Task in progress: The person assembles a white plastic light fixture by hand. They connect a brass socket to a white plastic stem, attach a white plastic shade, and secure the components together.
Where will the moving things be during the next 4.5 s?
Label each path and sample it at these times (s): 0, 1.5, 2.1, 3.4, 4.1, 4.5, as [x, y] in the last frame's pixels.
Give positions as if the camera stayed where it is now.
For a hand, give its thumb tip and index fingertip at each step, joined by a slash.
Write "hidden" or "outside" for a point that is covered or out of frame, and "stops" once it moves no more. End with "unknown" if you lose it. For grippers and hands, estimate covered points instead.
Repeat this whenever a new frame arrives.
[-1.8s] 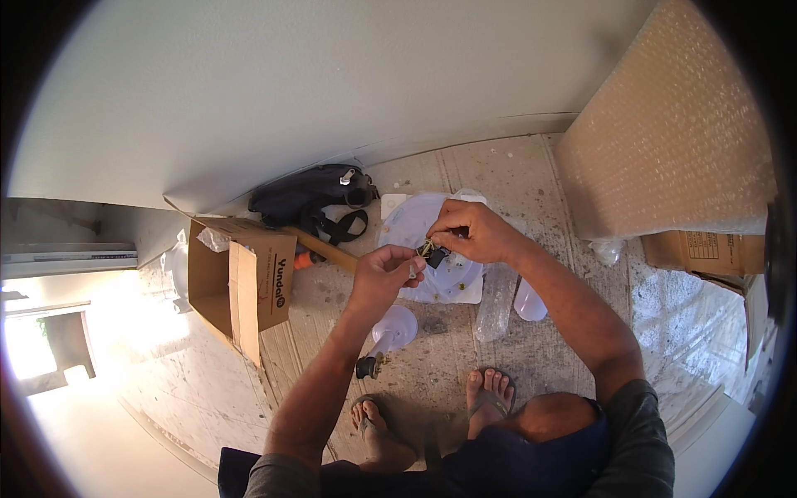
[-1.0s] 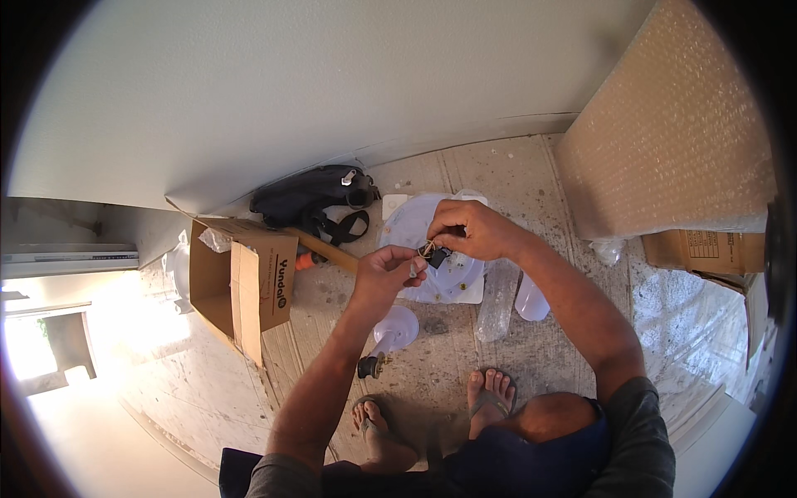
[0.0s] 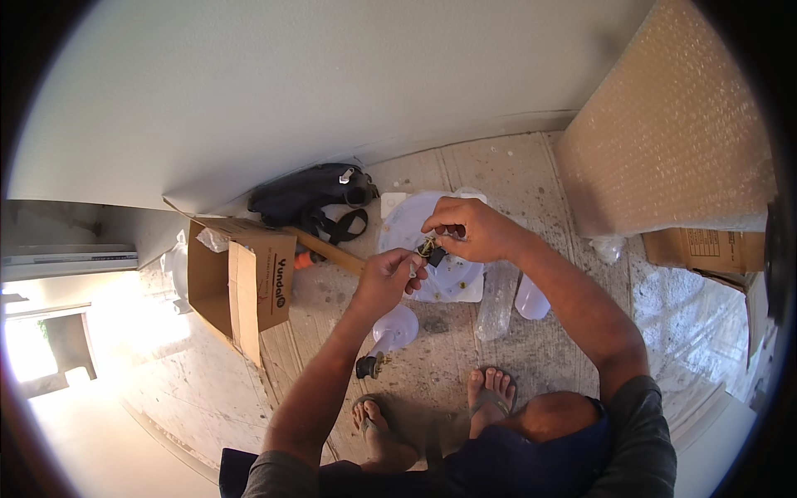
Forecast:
small brass nut: [412, 271] [413, 272] [411, 272] [346, 326] stops
left hand: [417, 258]/[423, 265] [412, 256]/[423, 268] [410, 260]/[419, 271] [342, 334]/[344, 323] [403, 348]/[388, 319] [407, 345]/[398, 331]

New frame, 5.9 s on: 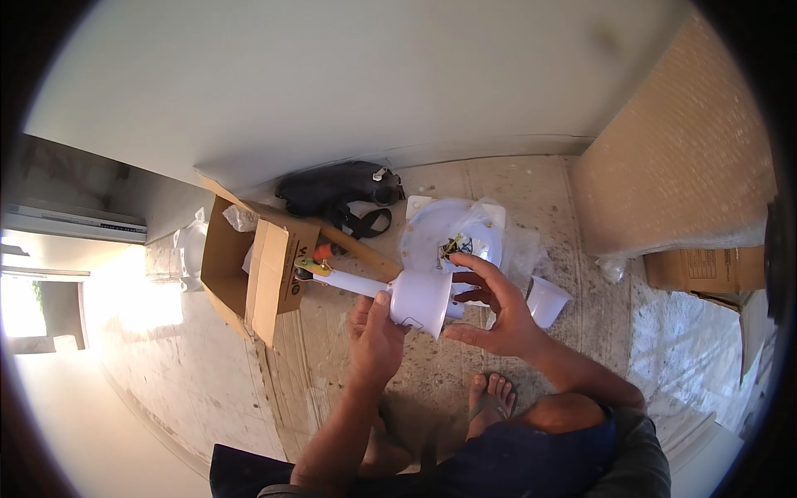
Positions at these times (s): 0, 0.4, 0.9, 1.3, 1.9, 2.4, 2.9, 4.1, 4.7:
white stem with cup-shaped shade and brass bracket: [411, 300] [388, 302] [365, 222] [401, 221] [394, 221] [392, 224] [417, 235] [430, 241] [421, 243]
left hand: [377, 296]/[391, 278] [354, 299]/[367, 284] [311, 217]/[322, 196] [369, 204]/[366, 194] [357, 204]/[362, 189] [356, 213]/[357, 196] [395, 228]/[383, 209] [406, 242]/[401, 213] [398, 244]/[385, 215]
right hand: [448, 331]/[458, 260] [452, 325]/[450, 304] [470, 237]/[466, 223] [453, 241]/[447, 232] [458, 237]/[449, 228] stops

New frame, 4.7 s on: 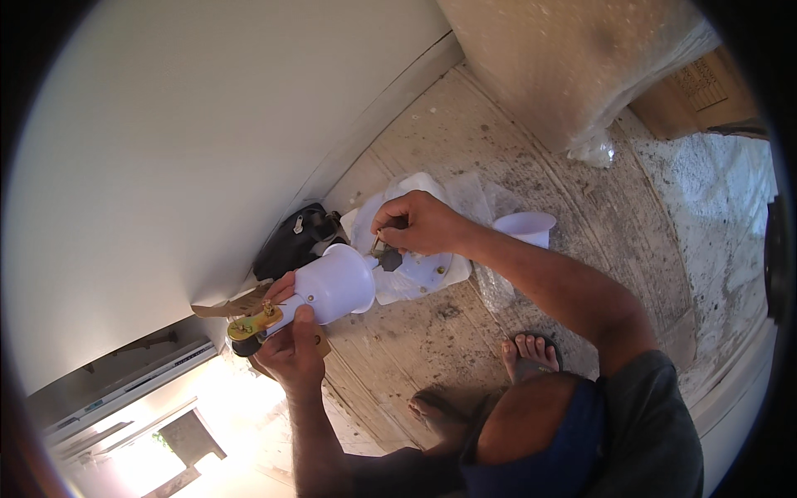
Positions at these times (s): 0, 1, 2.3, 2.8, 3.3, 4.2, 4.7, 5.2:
white stem with cup-shaped shade and brass bracket: [330, 286] [334, 286] [339, 279] [337, 278] [346, 278] stops
small metal bolt: [376, 240] hidden hidden hidden hidden [385, 238] [388, 256] [387, 251]
left hand: [301, 308]/[286, 287] [309, 313]/[293, 289] [305, 308]/[295, 283] [300, 308]/[289, 281] [309, 308]/[303, 282] stops
right hand: [384, 237]/[378, 237] [383, 280]/[369, 258] [375, 278]/[368, 260] [375, 278]/[366, 260] [376, 276]/[366, 259] [386, 245]/[382, 236] [396, 260]/[393, 255] [397, 258]/[396, 250]

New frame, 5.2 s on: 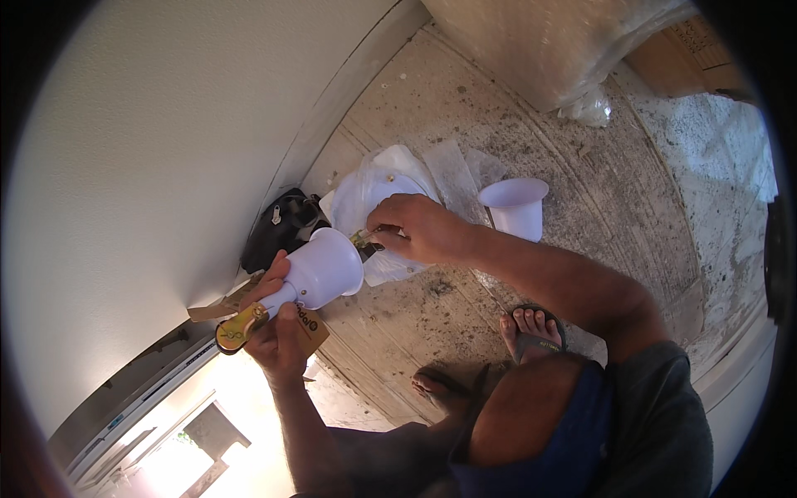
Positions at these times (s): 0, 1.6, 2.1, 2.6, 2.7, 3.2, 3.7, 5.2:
right hand: [376, 240]/[375, 232] [367, 247]/[360, 241] stops

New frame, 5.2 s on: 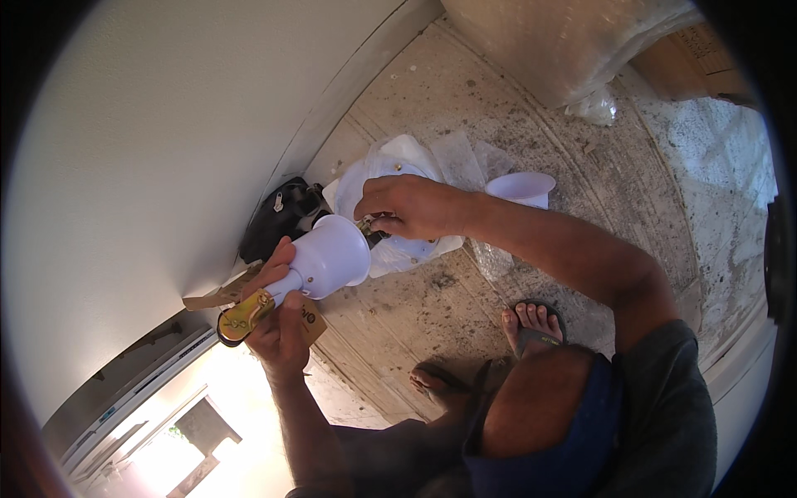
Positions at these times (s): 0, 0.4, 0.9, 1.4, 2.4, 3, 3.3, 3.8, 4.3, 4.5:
white stem with cup-shaped shade and brass bracket: [326, 258] [332, 255] [309, 242] [356, 224] [347, 209] [342, 218] [350, 206] [350, 219] [349, 221] [347, 224]
left hand: [294, 293]/[281, 267] [301, 288]/[288, 263] [319, 251]/[302, 232] [354, 218]/[327, 191] [318, 201]/[309, 186] [324, 220]/[314, 201] [338, 203]/[322, 184] [326, 219]/[313, 192] [325, 223]/[312, 195] [328, 228]/[311, 201]
right hand: [374, 232]/[370, 227] [378, 229]/[376, 222] [410, 199]/[395, 188] [454, 159]/[438, 138] [449, 139]/[433, 115] [448, 137]/[431, 113] [441, 145]/[425, 122] [448, 143]/[431, 117] [451, 140]/[434, 112] [455, 144]/[439, 115]

